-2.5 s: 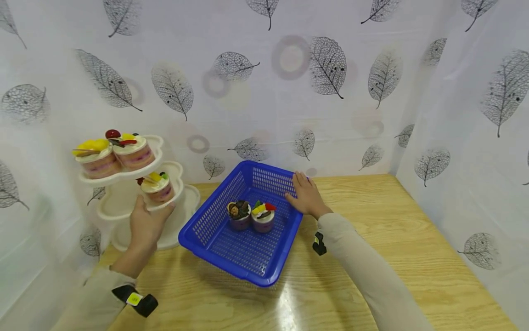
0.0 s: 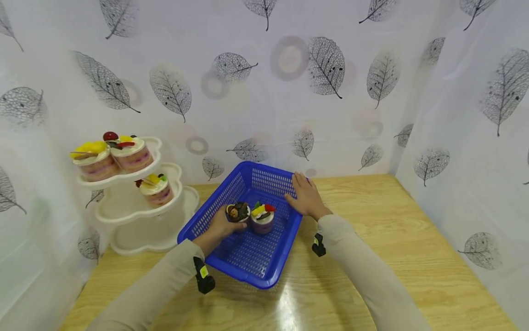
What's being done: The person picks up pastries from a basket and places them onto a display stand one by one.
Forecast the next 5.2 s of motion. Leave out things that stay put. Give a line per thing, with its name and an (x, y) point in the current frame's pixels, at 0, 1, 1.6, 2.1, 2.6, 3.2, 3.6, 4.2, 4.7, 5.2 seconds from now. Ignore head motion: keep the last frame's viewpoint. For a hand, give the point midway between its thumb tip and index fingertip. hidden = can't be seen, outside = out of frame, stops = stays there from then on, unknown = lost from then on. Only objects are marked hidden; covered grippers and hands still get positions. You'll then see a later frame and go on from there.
pink cake with chocolate and cookie topping: (238, 216) (239, 220) (238, 217) (223, 204) (190, 197) (153, 202) (134, 205) (127, 206) (119, 201) (115, 200)
left hand: (236, 217) (236, 219) (236, 214) (221, 201) (186, 194) (146, 201) (131, 203) (121, 202) (115, 197) (114, 195)

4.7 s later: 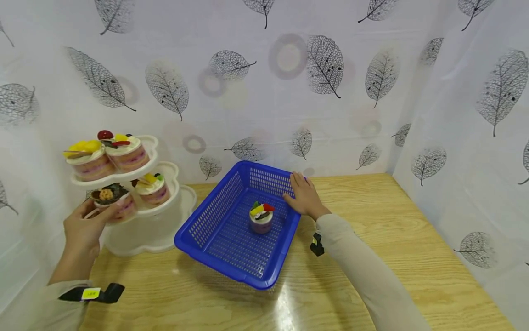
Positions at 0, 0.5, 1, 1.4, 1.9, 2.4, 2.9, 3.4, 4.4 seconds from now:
left hand: (110, 198) (109, 196) (111, 197) (111, 198) (116, 202) (161, 215) (233, 211) (255, 191) (255, 214)

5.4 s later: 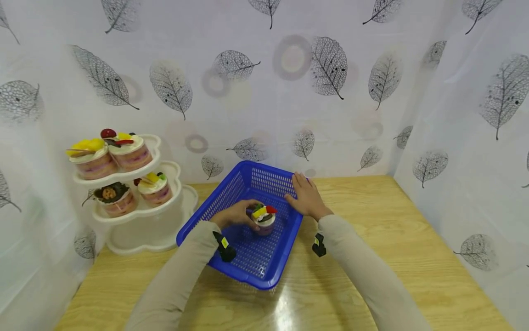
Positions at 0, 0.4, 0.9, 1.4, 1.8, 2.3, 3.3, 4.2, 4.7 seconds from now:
pink cake with red and yellow fruit topping: (264, 220) (265, 214) (257, 199) (229, 196) (198, 200) (174, 212) (137, 239) (124, 233) (127, 232)
left hand: (261, 219) (263, 213) (253, 199) (224, 195) (192, 199) (168, 207) (130, 237) (123, 231) (129, 229)

